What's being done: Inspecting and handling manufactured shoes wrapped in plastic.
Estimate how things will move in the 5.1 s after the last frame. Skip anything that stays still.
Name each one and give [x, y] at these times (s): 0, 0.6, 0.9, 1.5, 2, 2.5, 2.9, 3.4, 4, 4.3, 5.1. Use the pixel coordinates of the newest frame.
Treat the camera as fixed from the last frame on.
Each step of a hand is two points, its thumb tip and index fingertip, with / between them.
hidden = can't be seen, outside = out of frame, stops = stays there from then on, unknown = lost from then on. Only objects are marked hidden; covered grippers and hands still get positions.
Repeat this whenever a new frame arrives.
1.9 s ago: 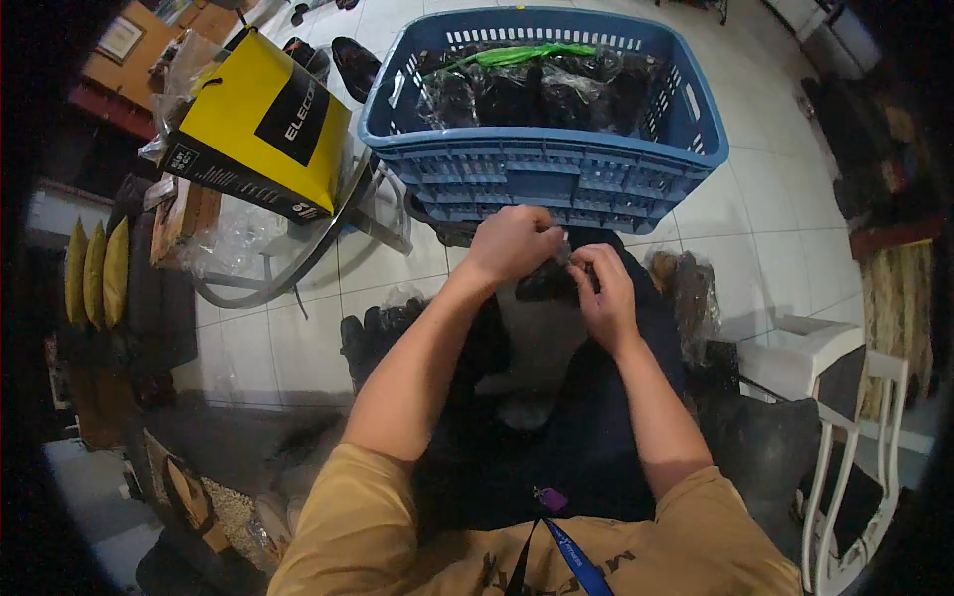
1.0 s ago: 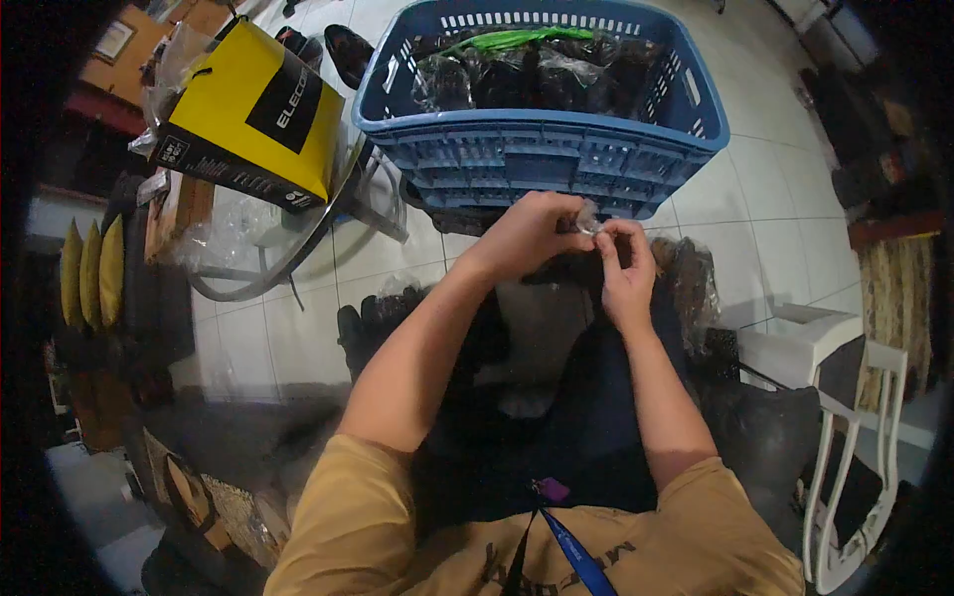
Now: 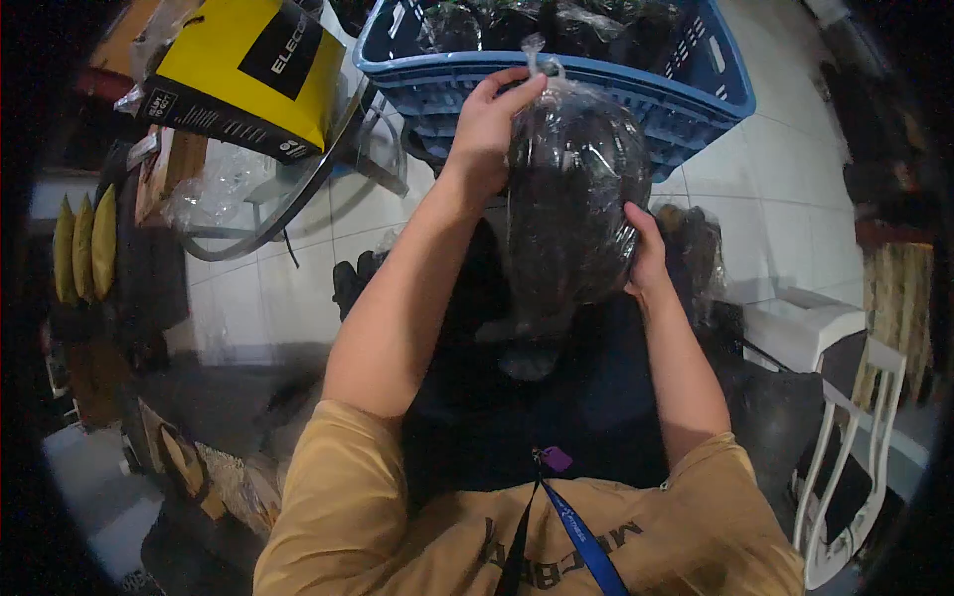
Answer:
pair of black shoes in a clear plastic bag: [574, 194] [617, 173] [624, 168] [615, 171] [600, 187] [597, 188] [590, 193] [580, 188] [574, 193] [582, 199] [580, 198]
left hand: [537, 77]/[538, 70] [611, 142]/[610, 118] [616, 135]/[607, 104] [608, 132]/[613, 109] [613, 138]/[606, 113] [608, 132]/[602, 119] [609, 137]/[602, 127] [591, 136]/[584, 128] [601, 153]/[589, 128] [604, 146]/[595, 128] [609, 154]/[598, 130]
right hand: [627, 201]/[592, 198] [670, 186]/[623, 166] [676, 183]/[632, 162] [665, 189]/[625, 170] [611, 204]/[600, 190] [607, 205]/[596, 187] [602, 206]/[592, 188] [589, 194]/[579, 184] [583, 198]/[573, 189] [593, 199]/[581, 199] [608, 207]/[593, 192]

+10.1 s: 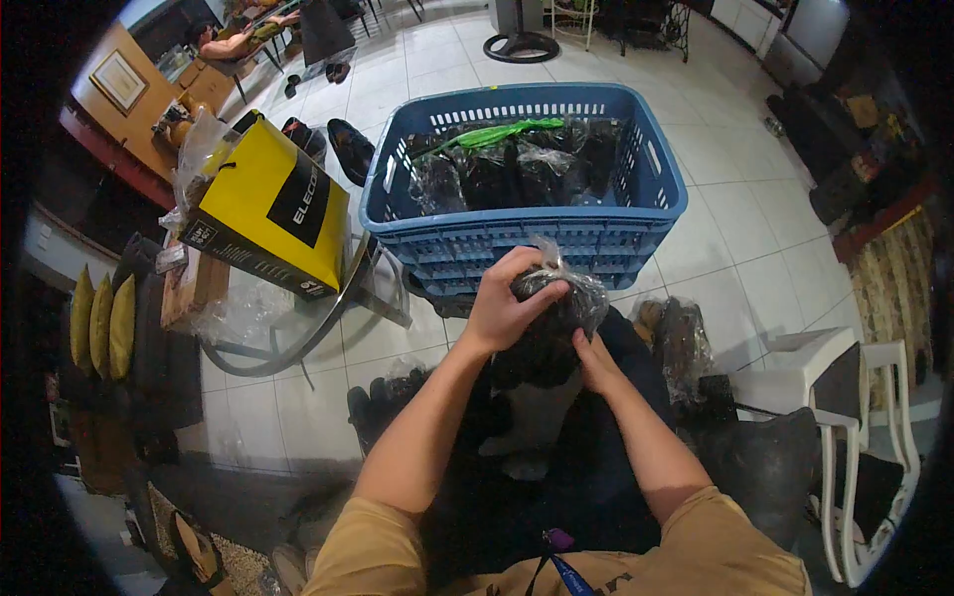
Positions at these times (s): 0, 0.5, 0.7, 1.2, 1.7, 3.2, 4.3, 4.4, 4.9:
left hand: [564, 288]/[554, 271] [562, 289]/[554, 271] [562, 288]/[556, 272] [558, 288]/[548, 271] [559, 288]/[546, 269] [554, 283]/[541, 268] [545, 289]/[540, 263] [546, 289]/[539, 264] [549, 271]/[541, 263]
right hand: [572, 326]/[561, 311] [571, 328]/[557, 314] [570, 329]/[557, 313] [569, 330]/[556, 314] [564, 329]/[555, 314] [556, 330]/[553, 316] [557, 328]/[555, 313] [553, 332]/[554, 312] [559, 327]/[558, 300]

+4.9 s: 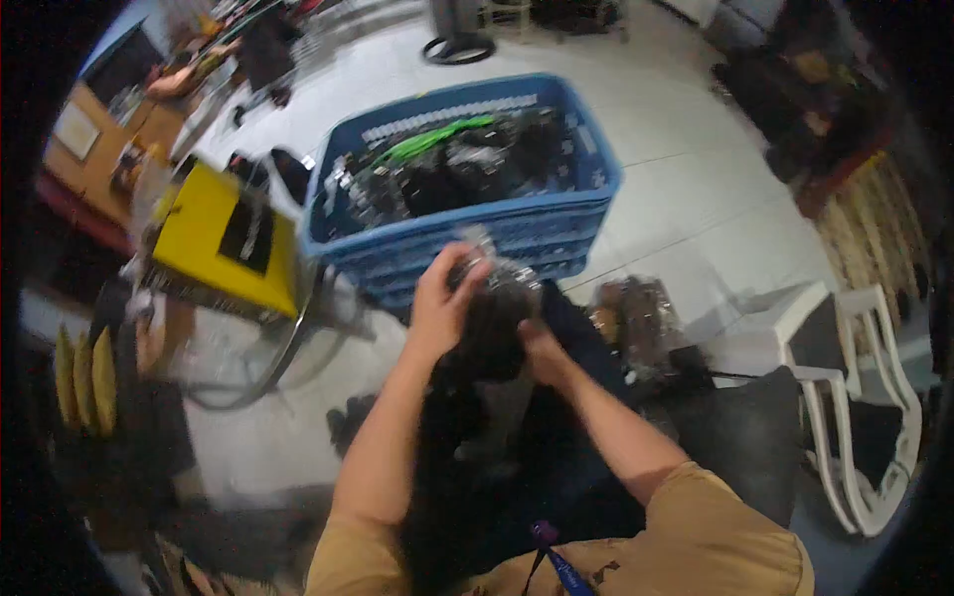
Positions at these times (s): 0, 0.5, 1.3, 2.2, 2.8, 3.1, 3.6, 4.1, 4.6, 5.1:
pair of black shoes in a clear plastic bag: [496, 316] [511, 337] [538, 365] [542, 342] [507, 362] [524, 358] [608, 437] [621, 455] [629, 453] [622, 444]
left hand: [485, 269]/[478, 262] [509, 296]/[508, 277] [542, 343]/[543, 313] [494, 321]/[507, 312] [497, 334]/[508, 323] [507, 332]/[524, 323] [667, 528]/[671, 522] [613, 403]/[618, 366] [591, 398]/[585, 361] [598, 398]/[581, 355]
right hand: [509, 322]/[506, 295] [524, 302]/[531, 263] [566, 343]/[569, 319] [614, 316]/[604, 304] [551, 347]/[562, 335] [558, 318]/[582, 318] [675, 502]/[689, 489] [655, 512]/[661, 499] [697, 506]/[708, 505] [704, 479]/[713, 464]

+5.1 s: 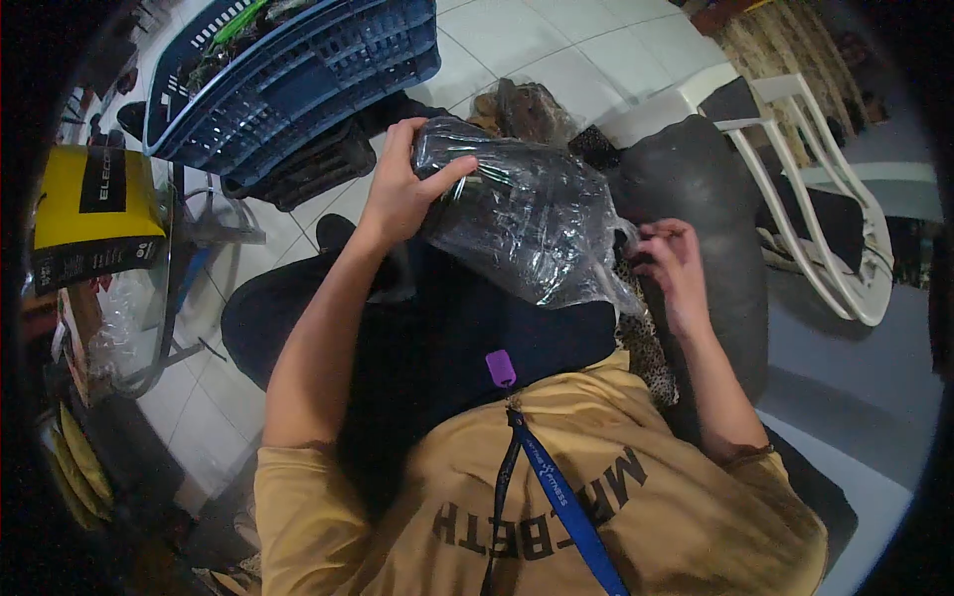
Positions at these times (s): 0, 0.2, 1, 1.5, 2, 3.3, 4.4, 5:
pair of black shoes in a clear plastic bag: [522, 213] [521, 216] [528, 211] [523, 211] [509, 215] [552, 222] [549, 231] [555, 236]
left hand: [469, 163]/[437, 127] [458, 158]/[431, 124] [458, 163]/[430, 128] [454, 159]/[429, 133] [444, 142]/[428, 134] [480, 178]/[441, 189] [456, 176]/[440, 177] [470, 171]/[463, 172]
right hand: [644, 241]/[650, 225] [630, 240]/[636, 224] [660, 268]/[677, 237] [696, 294]/[685, 298] [590, 265]/[586, 234] [630, 232]/[649, 199] [648, 283]/[653, 247] [615, 275]/[649, 227]

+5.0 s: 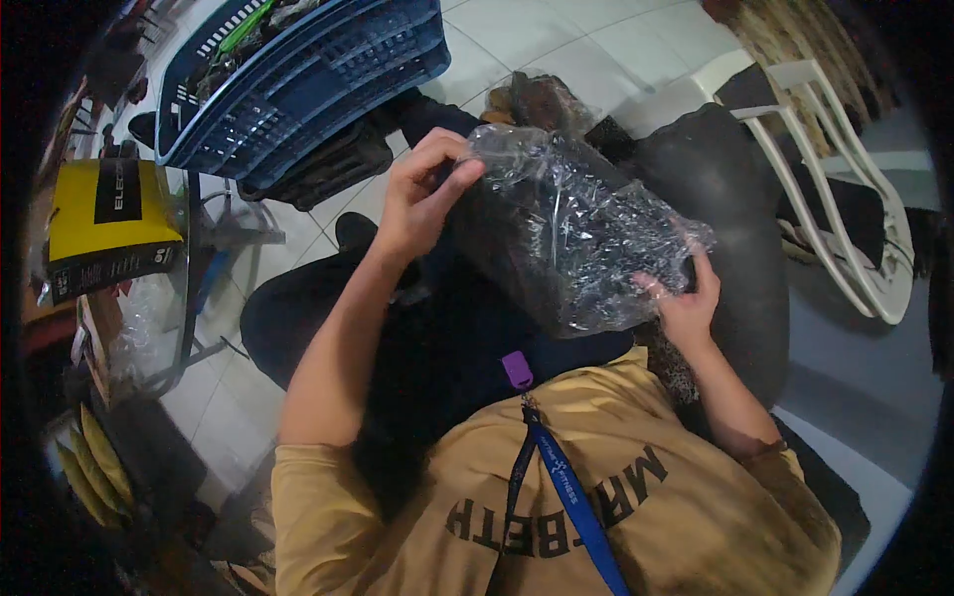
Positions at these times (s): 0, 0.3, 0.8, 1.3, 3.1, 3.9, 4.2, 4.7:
pair of black shoes in a clear plastic bag: [569, 232] [568, 218] [555, 202] [546, 218] [534, 199] [533, 212] [530, 213] [530, 220]
left hand: [480, 168]/[473, 170] [483, 170]/[481, 178] [504, 232]/[504, 149] [512, 277]/[498, 144] [489, 202]/[481, 148] [488, 205]/[490, 143] [485, 204]/[481, 143] [474, 194]/[460, 147]
right hand: [632, 271]/[666, 221] [636, 236]/[657, 206] [602, 231]/[621, 186] [596, 225]/[613, 181] [603, 232]/[610, 204] [600, 277]/[595, 200] [609, 270]/[585, 198] [598, 290]/[584, 229]

